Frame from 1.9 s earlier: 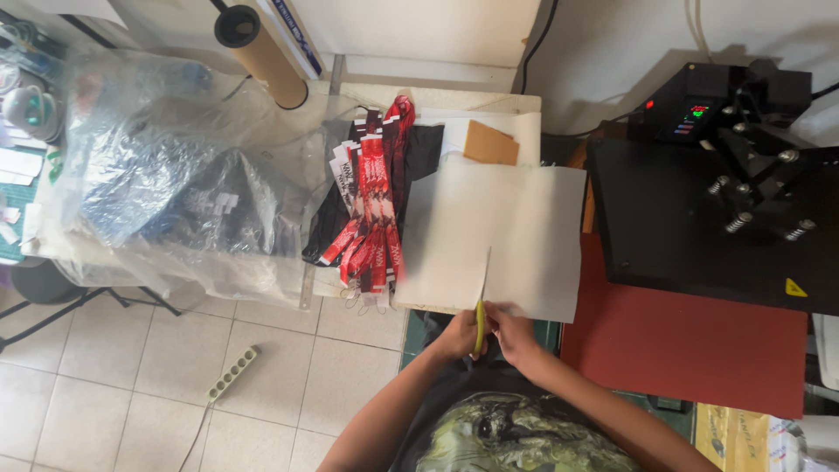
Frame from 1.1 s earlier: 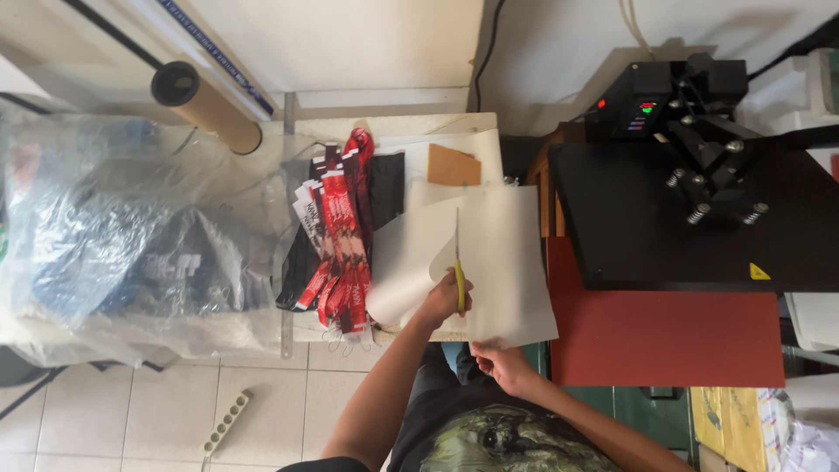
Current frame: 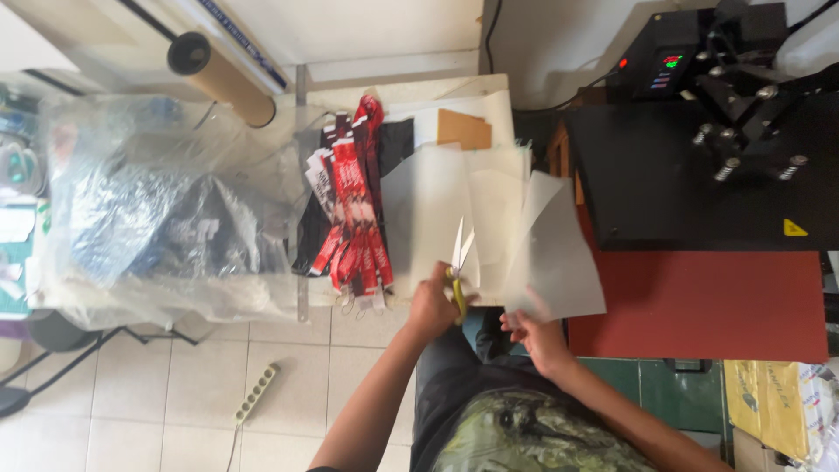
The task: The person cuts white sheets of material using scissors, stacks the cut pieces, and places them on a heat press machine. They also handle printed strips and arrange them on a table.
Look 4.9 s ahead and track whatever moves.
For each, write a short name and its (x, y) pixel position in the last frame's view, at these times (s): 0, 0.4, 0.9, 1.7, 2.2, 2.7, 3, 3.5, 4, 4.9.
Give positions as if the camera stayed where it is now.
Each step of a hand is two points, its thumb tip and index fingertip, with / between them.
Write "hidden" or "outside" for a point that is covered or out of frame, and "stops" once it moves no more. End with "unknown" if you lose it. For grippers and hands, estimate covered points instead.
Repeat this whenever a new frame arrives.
yellow-handled scissors: (458, 273) (440, 293) (486, 304) (348, 239) (186, 234) (189, 249) stops
stack of white sheets: (490, 220) (490, 220) (490, 220) (490, 220) (490, 220) (490, 220) (477, 227) (490, 220) (484, 222) (488, 197)
cut piece of translucent white sheet: (556, 249) (560, 209) (548, 160) (492, 215) (493, 217) (493, 217) hidden hidden hidden hidden
left hand: (476, 298)/(455, 277) (447, 301)/(448, 290) (471, 294)/(473, 286) (356, 265)/(335, 253) (200, 240)/(176, 241) (403, 243)/(393, 239) (455, 241)/(418, 227) (461, 249)/(439, 219) (462, 243)/(432, 225) (459, 229)/(447, 223)
right hand: (521, 309)/(524, 286) (538, 285)/(542, 253) (526, 234)/(521, 210) (510, 248)/(531, 247) (513, 250)/(529, 249) (513, 224)/(534, 222) (511, 240)/(524, 231) (520, 241)/(531, 233) (516, 232)/(520, 225) (508, 224)/(515, 215)

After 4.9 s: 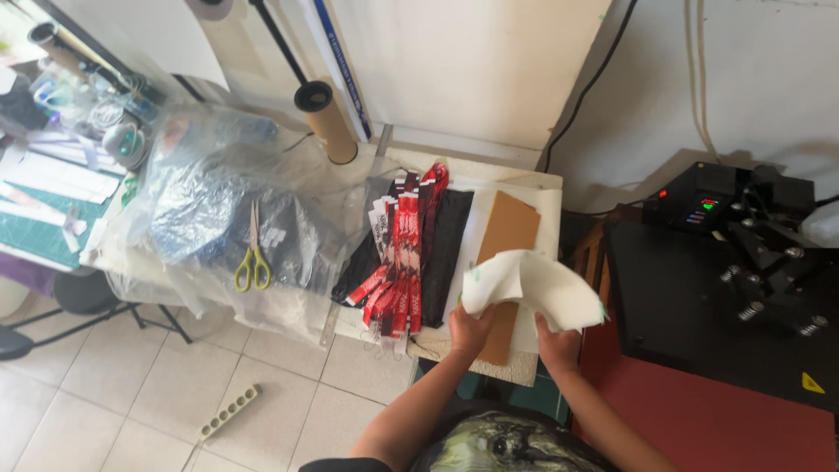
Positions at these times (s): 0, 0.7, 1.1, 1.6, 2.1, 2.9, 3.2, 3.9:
stack of white sheets: (531, 282) (493, 317) (366, 349) (122, 436) outside outside outside outside
left hand: (494, 304)/(483, 295) (454, 347)/(449, 333) (349, 384)/(346, 370) (148, 471)/(152, 455) outside/(8, 466) outside outside outside
right hand: (538, 311)/(546, 305) (527, 323)/(520, 303) (419, 334)/(411, 327) (213, 380)/(213, 367) (77, 387)/(77, 372) outside outside outside

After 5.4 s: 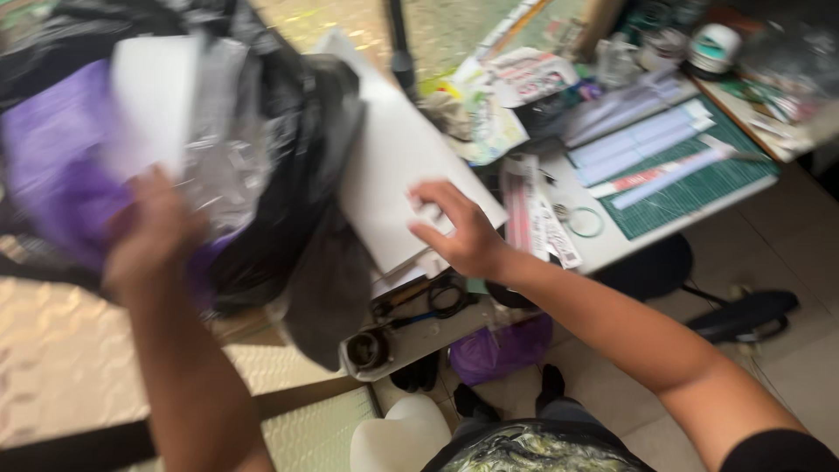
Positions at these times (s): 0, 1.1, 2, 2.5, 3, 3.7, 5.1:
stack of white sheets: (155, 108) hidden hidden hidden hidden hidden (150, 127)
purple plastic bag: (66, 164) hidden hidden hidden hidden hidden (52, 149)
left hand: (175, 198)/(157, 169) outside outside outside (832, 385)/(815, 377) (693, 447)/(677, 437) (117, 172)/(127, 173)
right hand: (417, 227)/(416, 195) outside outside outside (830, 259)/(804, 252) (684, 348)/(662, 340) (249, 177)/(245, 140)

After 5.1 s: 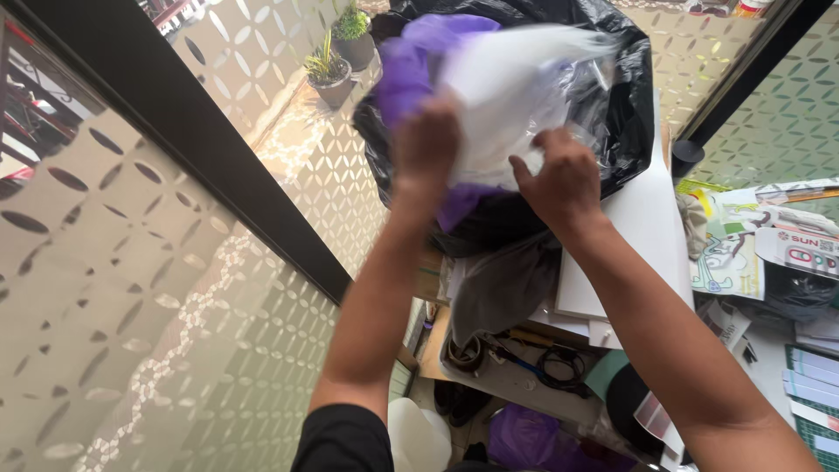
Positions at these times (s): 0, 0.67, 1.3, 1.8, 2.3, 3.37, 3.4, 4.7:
stack of white sheets: (511, 98) (542, 123) (544, 123) (538, 129) (501, 160) hidden hidden hidden
large creased translucent sheet: hidden hidden hidden (528, 19) (784, 156) outside outside outside
purple plastic bag: (422, 72) (422, 74) (425, 71) (450, 102) (463, 105) hidden hidden hidden
left hand: (442, 109)/(445, 112) (427, 109)/(427, 110) (427, 82)/(426, 78) outside outside outside outside outside
right hand: (516, 167)/(536, 141) (526, 173)/(517, 178) (517, 184)/(500, 165) (500, 177)/(505, 134) outside outside outside outside

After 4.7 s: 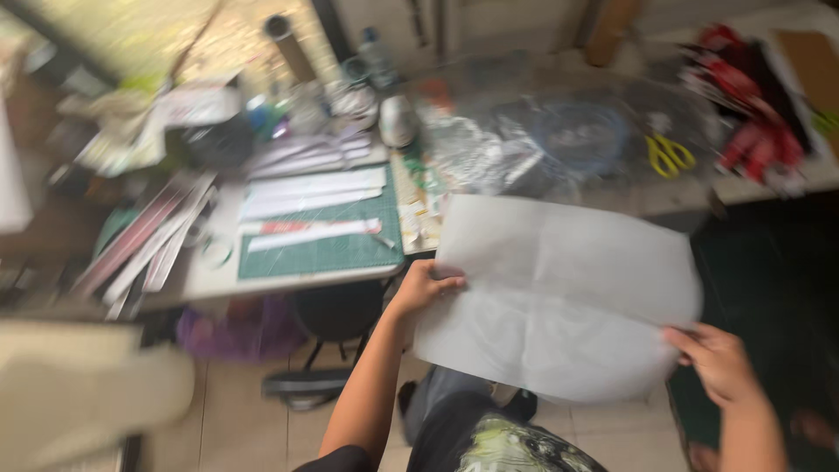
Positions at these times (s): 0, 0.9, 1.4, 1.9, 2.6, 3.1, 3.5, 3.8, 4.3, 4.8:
large creased translucent sheet: (557, 295) (596, 173) (596, 121) (830, 130) outside outside outside outside outside outside
large translucent sheet: hidden hidden hidden (806, 146) (750, 128) (771, 107) stops
left hand: (462, 283)/(464, 277) (491, 187)/(489, 181) (506, 122)/(498, 126) (715, 103)/(702, 102) (707, 89)/(685, 67) outside outside outside outside outside
right hand: (667, 335)/(665, 327) (672, 152)/(670, 150) (704, 124)/(705, 121) outside outside outside outside outside outside outside

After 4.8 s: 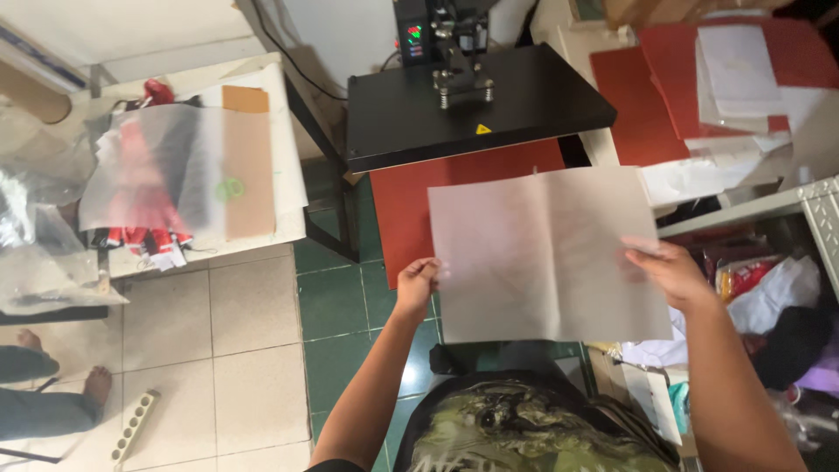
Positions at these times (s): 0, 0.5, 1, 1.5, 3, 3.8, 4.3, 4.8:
large creased translucent sheet: (548, 256) (510, 255) (491, 222) (508, 239) (480, 226) (477, 231) (479, 227) (478, 224)
left hand: (438, 258)/(442, 256) (425, 267)/(424, 268) (418, 216)/(416, 216) (425, 247)/(431, 239) (412, 216)/(411, 220) (409, 216)/(405, 217) (477, 216)/(472, 193) (449, 229)/(420, 203)
right hand: (628, 252)/(622, 241) (582, 230)/(579, 230) (540, 192)/(540, 197) (568, 214)/(559, 213) (532, 195)/(534, 196) (535, 198)/(546, 204) (486, 209)/(484, 189) (502, 215)/(508, 185)

